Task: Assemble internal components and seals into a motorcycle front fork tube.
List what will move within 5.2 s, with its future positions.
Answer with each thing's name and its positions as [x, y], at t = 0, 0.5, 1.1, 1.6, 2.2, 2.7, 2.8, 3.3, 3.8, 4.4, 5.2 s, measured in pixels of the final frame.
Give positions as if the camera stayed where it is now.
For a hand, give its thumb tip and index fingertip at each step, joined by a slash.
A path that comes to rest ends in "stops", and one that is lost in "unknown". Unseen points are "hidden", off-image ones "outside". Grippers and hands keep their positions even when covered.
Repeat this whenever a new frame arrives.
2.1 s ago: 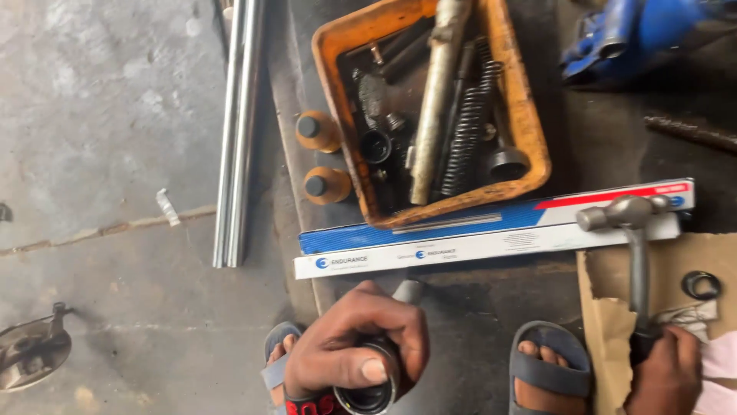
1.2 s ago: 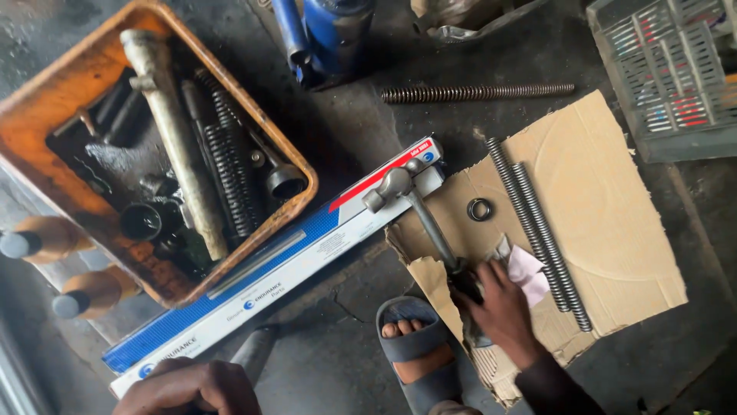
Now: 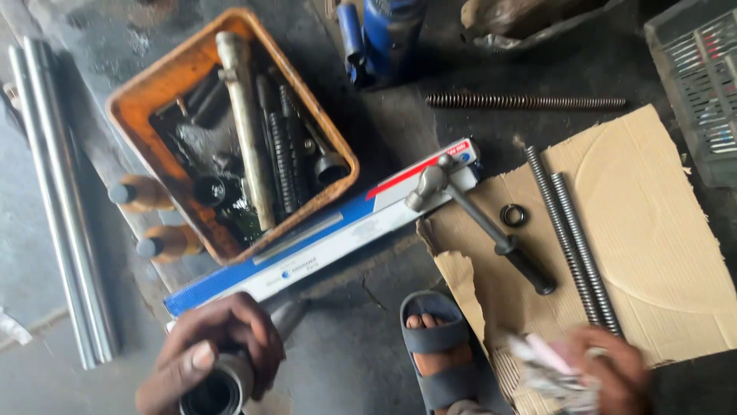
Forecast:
silver fork outer tube: [228, 375] [222, 389] outside outside outside outside outside outside outside outside outside
ball-peen hammer: [474, 214] [448, 198] [532, 265] [517, 265] [410, 221] stops
dirty pink and white rag: [555, 371] [508, 339] stops
worn black oil seal with shiny rim: [330, 172] [330, 172] [330, 172] [330, 172] [330, 172] [330, 172] [330, 172] [308, 174] [329, 226] [355, 277] [319, 284]
left hand: [205, 352]/[259, 337] [189, 384]/[259, 361] outside [152, 408]/[242, 397] [159, 412]/[256, 399] [159, 398]/[254, 384] [162, 394]/[256, 379] [166, 389]/[256, 377] [176, 385]/[263, 376] [217, 349]/[281, 355] [201, 348]/[261, 360]
right hand: [592, 355]/[585, 338] [465, 222]/[476, 192] [520, 289]/[525, 295] [517, 285]/[522, 293] [368, 157]/[361, 139] [326, 158]/[317, 156] [316, 158]/[308, 154] [313, 181]/[313, 169] [342, 220]/[335, 200] [378, 284]/[343, 240] [328, 323]/[305, 244]

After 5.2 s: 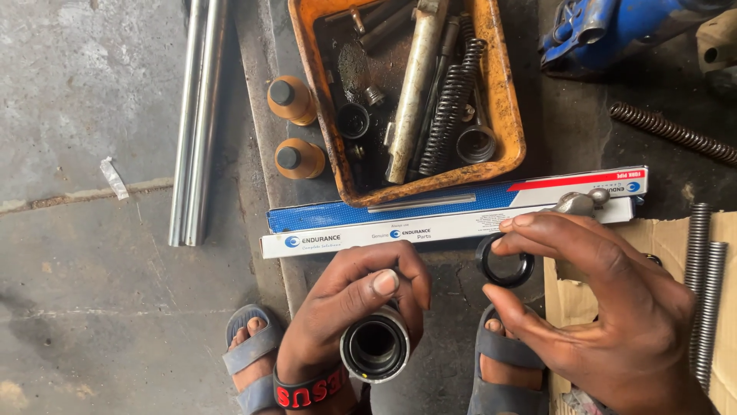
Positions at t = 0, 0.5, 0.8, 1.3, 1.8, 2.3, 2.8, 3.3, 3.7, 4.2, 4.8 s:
silver fork outer tube: [375, 341] [383, 332] [380, 324] [437, 354] [448, 386] [475, 369] [498, 352] [439, 351] [443, 340] [452, 345] [456, 352]
worn black oil seal with shiny rim: [506, 259] [509, 300] [474, 333] [574, 338] [608, 325] [587, 283] [571, 256] [468, 260] [459, 252] [464, 253] [473, 256]
new black rubber oil seal: [642, 262] [642, 262] [642, 262] [642, 262] [642, 262] [642, 262] [642, 262] [639, 279] [680, 302] [692, 406] outside
left hand: [388, 270]/[416, 304] [390, 267]/[418, 300] [392, 257]/[412, 286] [445, 287]/[465, 316] [471, 319]/[492, 362] [544, 319]/[538, 325] [550, 307]/[540, 294] [467, 274]/[491, 281] [474, 274]/[493, 285] [481, 272]/[498, 280] [487, 278]/[505, 284]
right hand: [486, 298]/[530, 217] [528, 328]/[514, 246] [533, 380]/[478, 307] [601, 390]/[558, 309] [640, 364]/[606, 308] [590, 332]/[610, 270] [578, 294]/[630, 230] [624, 290]/[653, 258] [682, 332]/[669, 275] outside/[676, 356] outside/[680, 380]

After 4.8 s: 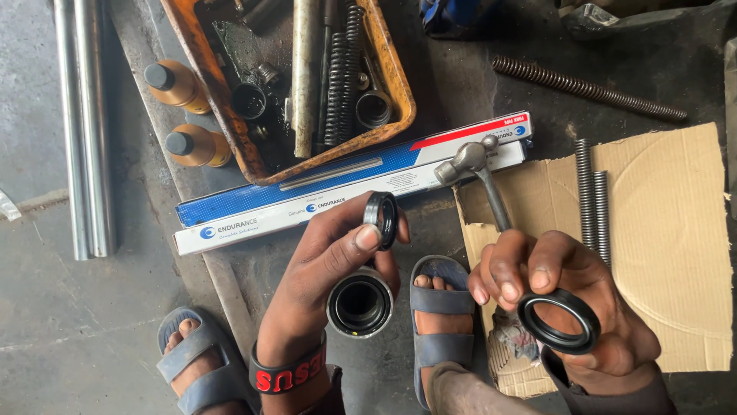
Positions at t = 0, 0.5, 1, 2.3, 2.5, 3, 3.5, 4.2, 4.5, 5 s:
silver fork outer tube: [359, 302] [363, 301] [361, 300] [365, 305] [372, 298] [379, 290] [374, 290] [354, 285] [313, 290] [359, 270]
ball-peen hammer: [495, 202] [495, 202] [495, 202] [495, 202] [495, 202] [495, 202] [495, 202] [504, 246] [508, 211] [593, 226]
worn black oil seal with shiny rim: [381, 220] [386, 217] [384, 214] hidden hidden hidden hidden [407, 254] [369, 246] [396, 233]
new black rubber oil seal: [558, 320] [514, 267] [534, 285] [356, 323] [360, 316] [367, 308] [358, 311] hidden hidden hidden
left hand: [370, 227]/[401, 235] [372, 227]/[402, 232] [371, 223]/[401, 229] [336, 223]/[402, 241] [343, 222]/[408, 231] [352, 217]/[408, 232] [347, 211]/[403, 239] [315, 222]/[388, 244] [323, 365]/[365, 252] [405, 301]/[389, 257]
right hand: [591, 362]/[550, 285] [510, 295]/[517, 231] [536, 320]/[530, 239] [375, 359]/[354, 305] [376, 342]/[353, 287] [384, 333]/[357, 272] [377, 335]/[351, 277] [506, 262]/[519, 249] [522, 257]/[521, 242] [606, 293]/[609, 263]

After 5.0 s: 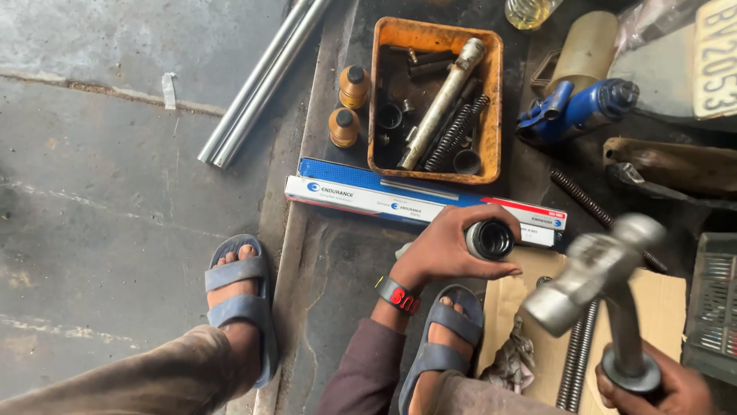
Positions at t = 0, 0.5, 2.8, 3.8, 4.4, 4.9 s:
silver fork outer tube: [484, 241] [485, 243] [481, 245] [457, 235] [475, 247] [475, 246]
ball-peen hammer: [618, 311] hidden [682, 330] [552, 317] stops
worn black oil seal with shiny rim: [493, 239] [504, 236] [423, 327] stops
new black rubber oil seal: hidden hidden [488, 245] [458, 235] [481, 247] [483, 247]
thin wire retaining clip: hidden hidden [473, 207] [473, 207] [483, 223] [499, 245]
left hand: [515, 274]/[512, 240] [506, 265]/[503, 236] [487, 277]/[499, 246] [471, 268]/[476, 240] [481, 282]/[490, 252] [482, 282]/[500, 248]
right hand: [606, 375]/[614, 353] [677, 353]/[680, 317] [677, 393]/[693, 383] [480, 206]/[484, 189] [477, 207]/[480, 208] [526, 231]/[531, 219]

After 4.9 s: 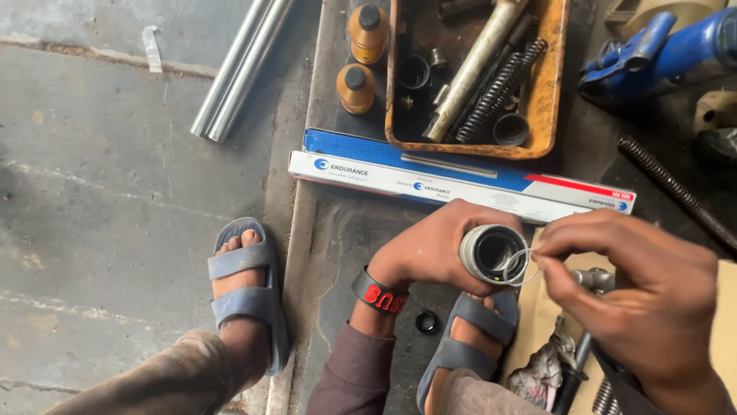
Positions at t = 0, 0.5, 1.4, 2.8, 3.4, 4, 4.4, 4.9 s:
silver fork outer tube: [488, 252] [491, 253] [498, 256] [506, 257] [508, 255] [512, 253] [509, 250] [508, 247]
new black rubber oil seal: [499, 254] [504, 254] [512, 258] [522, 259] [525, 255] [529, 254] [524, 245] [521, 247]
left hand: [494, 297]/[520, 257] [500, 296]/[523, 255] [504, 298]/[541, 253] [511, 298]/[542, 257] [516, 297]/[537, 256] [517, 295]/[535, 258] [513, 293]/[533, 254] [511, 292]/[537, 248]
right hand: [557, 247]/[565, 232] [535, 261]/[535, 237] [520, 262]/[518, 243] [526, 263]/[517, 238] [570, 278]/[555, 253] [554, 305]/[533, 277] [525, 287]/[515, 260] [533, 251]/[519, 226]

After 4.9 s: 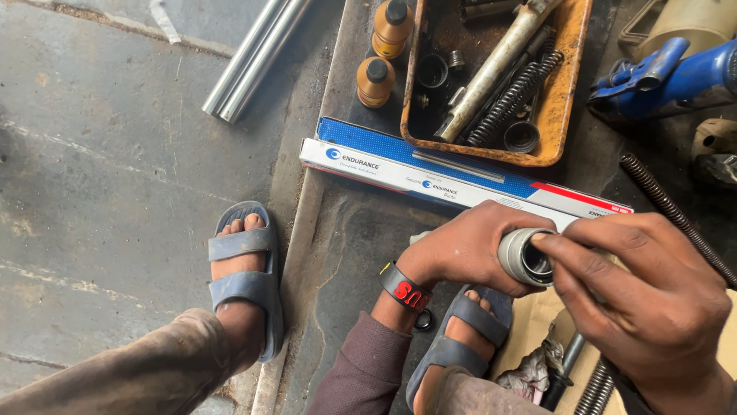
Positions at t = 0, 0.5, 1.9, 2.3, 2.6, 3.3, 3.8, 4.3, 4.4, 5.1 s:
silver fork outer tube: [524, 255] [533, 259] [523, 237] [519, 237] [491, 200] [499, 205] [541, 250] [527, 249] [528, 258] [534, 258]
ball-peen hammer: [575, 349] [575, 349] [575, 349] [575, 349] [575, 349] [601, 304] [616, 348] outside [692, 354] outside
new black rubber oil seal: [538, 256] [547, 262] [533, 236] [527, 234] [493, 197] [501, 202] [550, 250] [538, 248] [541, 256] [547, 257]
thin wire retaining clip: [538, 262] [546, 266] [535, 239] hidden hidden hidden hidden hidden hidden hidden
left hand: [525, 299]/[553, 257] [545, 310]/[562, 261] [528, 234]/[547, 222] [508, 185]/[541, 226] [461, 152]/[514, 209] [475, 154]/[516, 208] [542, 182]/[552, 253] [542, 190]/[549, 249] [552, 197]/[556, 254] [561, 205]/[563, 249]
right hand: [556, 259]/[546, 234] [573, 259]/[562, 233] [571, 286]/[538, 254] [581, 285]/[548, 239] [467, 301]/[463, 279] [572, 293]/[573, 282] [592, 348]/[590, 349] [681, 342]/[717, 316] [655, 353]/[673, 308] [681, 345]/[707, 318]

